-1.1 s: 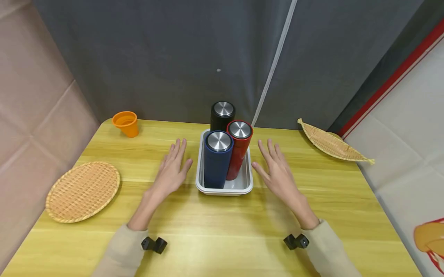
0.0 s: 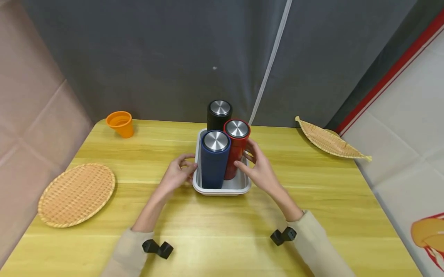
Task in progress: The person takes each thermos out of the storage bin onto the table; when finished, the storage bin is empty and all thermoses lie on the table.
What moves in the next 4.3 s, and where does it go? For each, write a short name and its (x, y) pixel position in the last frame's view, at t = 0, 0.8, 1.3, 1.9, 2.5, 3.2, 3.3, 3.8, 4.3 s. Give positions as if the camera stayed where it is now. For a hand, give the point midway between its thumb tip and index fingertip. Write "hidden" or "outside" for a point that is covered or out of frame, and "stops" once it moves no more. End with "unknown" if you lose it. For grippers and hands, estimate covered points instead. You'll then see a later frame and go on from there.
red thermos: (235, 148) (235, 147) (236, 148) (239, 144) (241, 131) (266, 113) (271, 111) (267, 130) (266, 134)
right hand: (239, 150) (237, 151) (237, 150) (242, 145) (246, 131) (271, 112) (276, 112) (273, 128) (273, 134)

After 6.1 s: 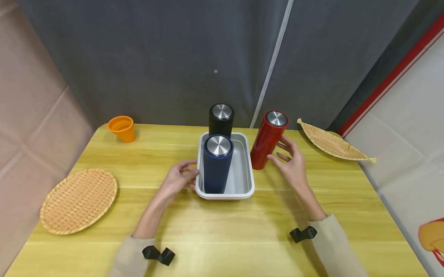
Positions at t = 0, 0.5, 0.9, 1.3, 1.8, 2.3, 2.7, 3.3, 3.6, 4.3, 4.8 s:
blue thermos: (217, 165) (217, 165) (217, 165) (217, 165) (217, 163) (217, 163) (222, 160) (232, 149) (243, 142) (276, 140) (288, 141)
right hand: (276, 147) (272, 158) (250, 165) (225, 169) (218, 166) (218, 167) (223, 162) (233, 150) (245, 145) (277, 142) (290, 141)

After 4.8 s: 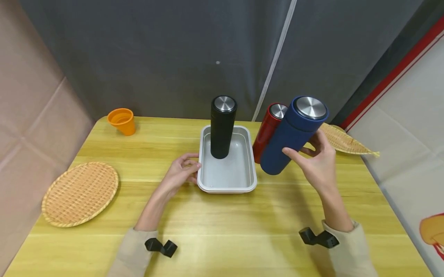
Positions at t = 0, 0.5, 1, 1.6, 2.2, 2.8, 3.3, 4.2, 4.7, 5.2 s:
blue thermos: (292, 135) (299, 140) (303, 139) (299, 137) stops
right hand: (295, 136) (302, 141) (307, 138) (304, 136) (300, 135) (298, 135) (300, 139) (305, 156) (271, 158) (245, 146)

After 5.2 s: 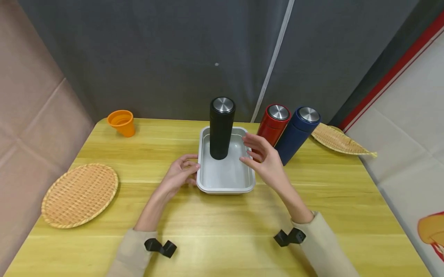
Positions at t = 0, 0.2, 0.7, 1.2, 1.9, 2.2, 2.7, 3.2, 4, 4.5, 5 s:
black thermos: (221, 129) (221, 129) (221, 129) (221, 129) (222, 128) (221, 130) (221, 134) (227, 136) (254, 132) (274, 136) (301, 139)
right hand: (244, 147) (237, 140) (230, 129) (224, 124) (224, 123) (223, 125) (222, 129) (227, 133) (257, 130) (279, 131) (306, 137)

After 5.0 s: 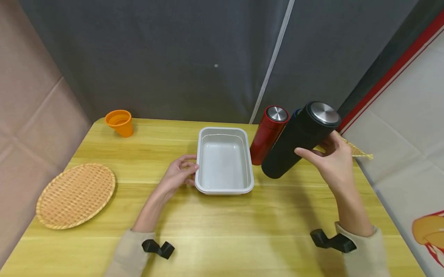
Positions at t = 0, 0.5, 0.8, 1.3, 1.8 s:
black thermos: (299, 140) (316, 143) (328, 144) (324, 141) (319, 139)
right hand: (304, 138) (323, 140) (334, 141) (330, 137) (324, 136)

